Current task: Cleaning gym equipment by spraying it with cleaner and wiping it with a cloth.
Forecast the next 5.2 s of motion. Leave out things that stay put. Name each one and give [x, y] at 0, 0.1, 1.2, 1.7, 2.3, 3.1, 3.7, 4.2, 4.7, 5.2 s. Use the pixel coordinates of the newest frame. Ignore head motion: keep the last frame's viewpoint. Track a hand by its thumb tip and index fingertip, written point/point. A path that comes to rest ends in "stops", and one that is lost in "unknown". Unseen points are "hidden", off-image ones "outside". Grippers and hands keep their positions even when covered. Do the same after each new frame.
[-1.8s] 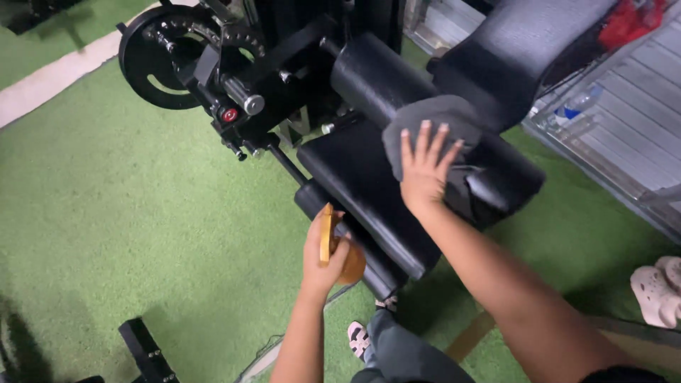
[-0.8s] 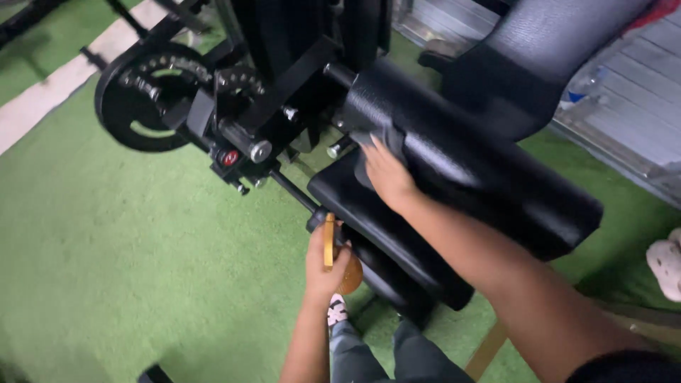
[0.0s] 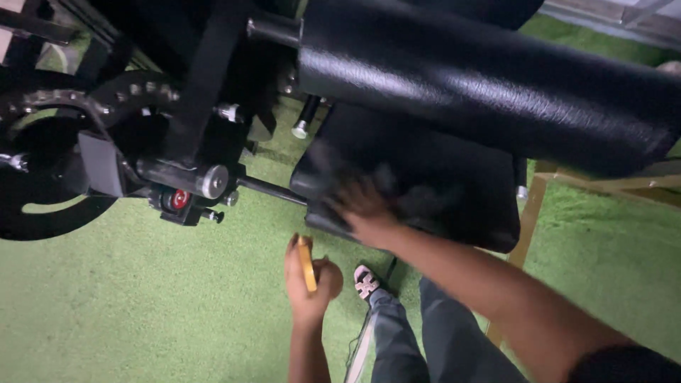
orange spray bottle: [317, 271] [316, 280] [340, 288] [365, 281] [425, 270] [370, 214] [361, 183] [342, 183] [333, 175] [343, 182]
dark gray cloth: [364, 189] [332, 189] [397, 191] [343, 179] [445, 208] [431, 178] [437, 166] [329, 134] [432, 81] [370, 150]
left hand: [324, 268]/[303, 239] [322, 278]/[300, 247] [345, 283]/[323, 255] [371, 277]/[350, 250] [430, 263]/[402, 241] [377, 200]/[358, 189] [369, 182]/[354, 165] [349, 179]/[330, 150] [339, 172]/[322, 141] [349, 175]/[327, 147]
right hand: [353, 223]/[333, 200] [326, 224]/[303, 196] [380, 231]/[375, 198] [374, 210]/[355, 185] [472, 222]/[464, 203] [420, 192]/[411, 166] [417, 167]/[410, 137] [332, 140]/[307, 125] [404, 39]/[411, 28] [374, 173]/[365, 153]

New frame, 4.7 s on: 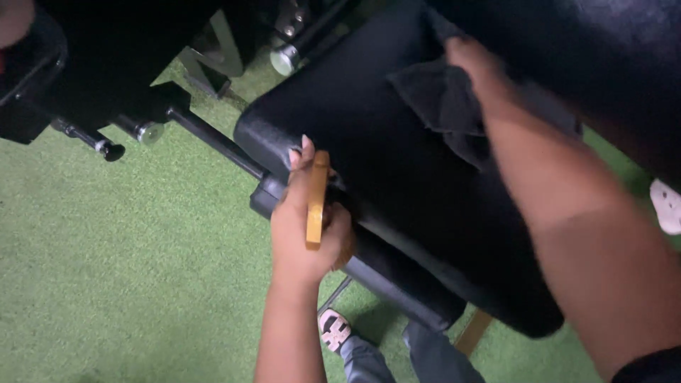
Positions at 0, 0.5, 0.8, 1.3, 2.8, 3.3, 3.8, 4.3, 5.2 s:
orange spray bottle: [322, 213] [333, 225] [327, 232] [328, 239] [634, 200] [588, 231] [614, 156] [490, 175] [549, 44]
dark gray cloth: [463, 106] [385, 185] [370, 182] [500, 246] [573, 92] [544, 27] [400, 3] [384, 72] [373, 69]
left hand: [334, 211]/[321, 154] [345, 216]/[324, 164] [338, 227]/[316, 172] [341, 229]/[306, 180] [637, 181]/[636, 92] [570, 208]/[519, 151] [584, 133]/[533, 75] [472, 140]/[422, 113] outside
right hand: [449, 42]/[459, 33] [380, 218]/[376, 187] [388, 215]/[384, 182] [469, 266]/[472, 240] [597, 97]/[580, 90] [558, 37]/outside [408, 32]/[389, 9] [420, 109]/[401, 104] [389, 80]/[370, 66]

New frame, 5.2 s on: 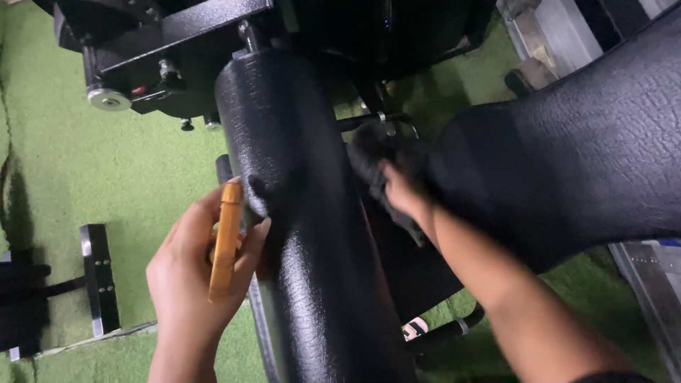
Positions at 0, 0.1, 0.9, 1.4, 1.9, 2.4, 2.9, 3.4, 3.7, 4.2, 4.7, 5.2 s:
orange spray bottle: [229, 243] [227, 248] [234, 268] [225, 353] outside [416, 305] [440, 224] [478, 197] [483, 194] [460, 196] [447, 177] [450, 174]
dark gray cloth: [381, 168] [396, 171] [432, 262] [445, 250] [505, 224] outside [544, 196] [596, 116] [467, 137] [476, 104] [437, 124] [468, 228]
left hand: [265, 225]/[229, 188] [268, 231]/[227, 193] [270, 250]/[228, 214] [240, 319]/[216, 283] outside/[258, 320] [444, 261]/[426, 212] [464, 200]/[445, 164] [504, 179]/[482, 141] [506, 181]/[485, 142] [489, 181]/[466, 146] [480, 178]/[455, 146] [476, 183]/[455, 151]
right hand: [385, 183]/[382, 165] [387, 170]/[402, 147] [411, 287]/[422, 275] [445, 260]/[452, 246] [545, 242]/[557, 213] [626, 128]/[655, 95] [545, 210]/[526, 188] [558, 73]/[560, 59] [460, 153]/[446, 141] [519, 83]/[519, 83] [425, 158]/[421, 149] [459, 214]/[444, 210]

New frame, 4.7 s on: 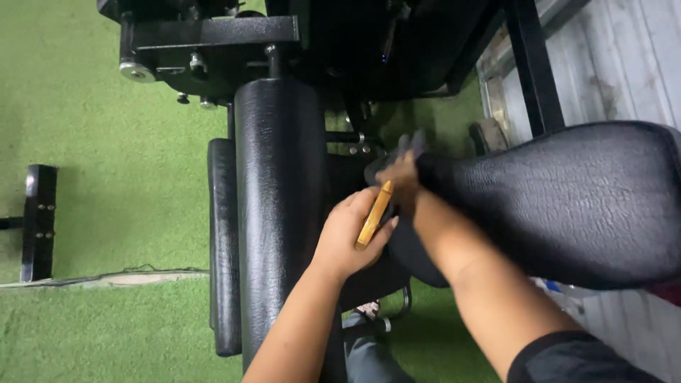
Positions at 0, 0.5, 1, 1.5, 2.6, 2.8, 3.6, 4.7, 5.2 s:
orange spray bottle: [373, 217] [381, 214] [388, 236] [437, 298] [477, 291] [487, 294] [470, 301] [421, 285] [407, 277]
dark gray cloth: [400, 160] [402, 255] [595, 220] [646, 260] [593, 207] [614, 215] [542, 264] [427, 282] [441, 257]
left hand: [396, 224]/[385, 195] [398, 225]/[388, 196] [404, 250]/[401, 220] [467, 307]/[467, 269] [508, 301]/[505, 260] [523, 298]/[517, 255] [504, 304]/[499, 262] [444, 290]/[440, 256] [432, 275]/[426, 246]
right hand: [383, 186]/[383, 178] [397, 241]/[386, 235] [570, 267]/[566, 227] [619, 294]/[651, 277] [586, 149]/[585, 127] [606, 202]/[614, 175] [592, 274]/[608, 275] [475, 278]/[474, 267] [458, 257]/[451, 240]

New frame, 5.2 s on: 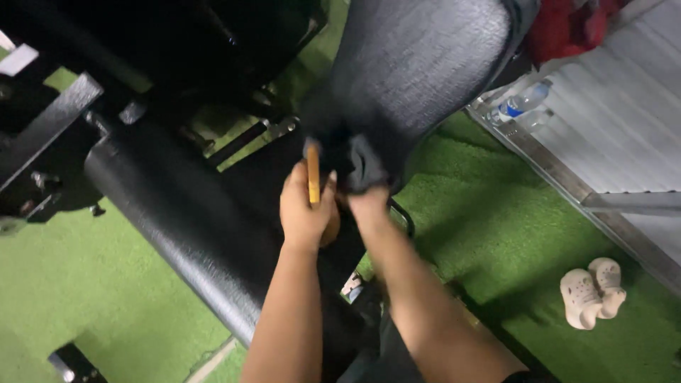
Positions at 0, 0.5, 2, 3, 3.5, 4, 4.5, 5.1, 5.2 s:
orange spray bottle: [319, 195] [304, 189] [306, 240] outside outside outside [389, 317] [427, 281] [429, 285]
dark gray cloth: [360, 165] hidden [360, 110] [313, 278] [297, 337] [393, 211] [407, 198] [415, 181] [409, 190]
left hand: [333, 177]/[313, 162] [309, 170]/[285, 166] [320, 220]/[293, 196] outside outside [361, 373]/[356, 367] [402, 310]/[386, 295] [433, 271]/[413, 254] [435, 274]/[415, 257]

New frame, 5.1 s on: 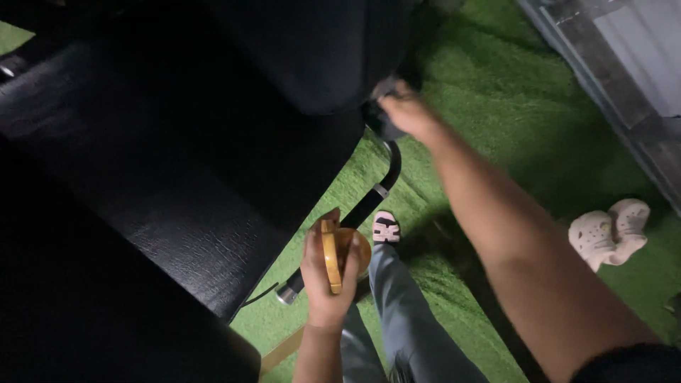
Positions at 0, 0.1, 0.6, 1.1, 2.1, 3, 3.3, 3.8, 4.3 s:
orange spray bottle: [342, 254] [344, 260] [344, 267] [324, 303] outside outside outside outside outside
dark gray cloth: [386, 109] [380, 119] [393, 169] [367, 204] [288, 277] [284, 262] [286, 271] [224, 357] [126, 305]
left hand: [353, 242]/[331, 218] [356, 246]/[332, 222] [354, 256]/[335, 229] [336, 298]/[326, 285] [230, 382]/[204, 364] outside outside outside outside
right hand: [387, 105]/[382, 89] [382, 123]/[375, 96] [400, 165]/[391, 164] [366, 215]/[366, 208] [298, 277]/[299, 251] [296, 258]/[297, 240] [268, 279]/[285, 255] [218, 343]/[229, 312] [162, 327]/[113, 312]

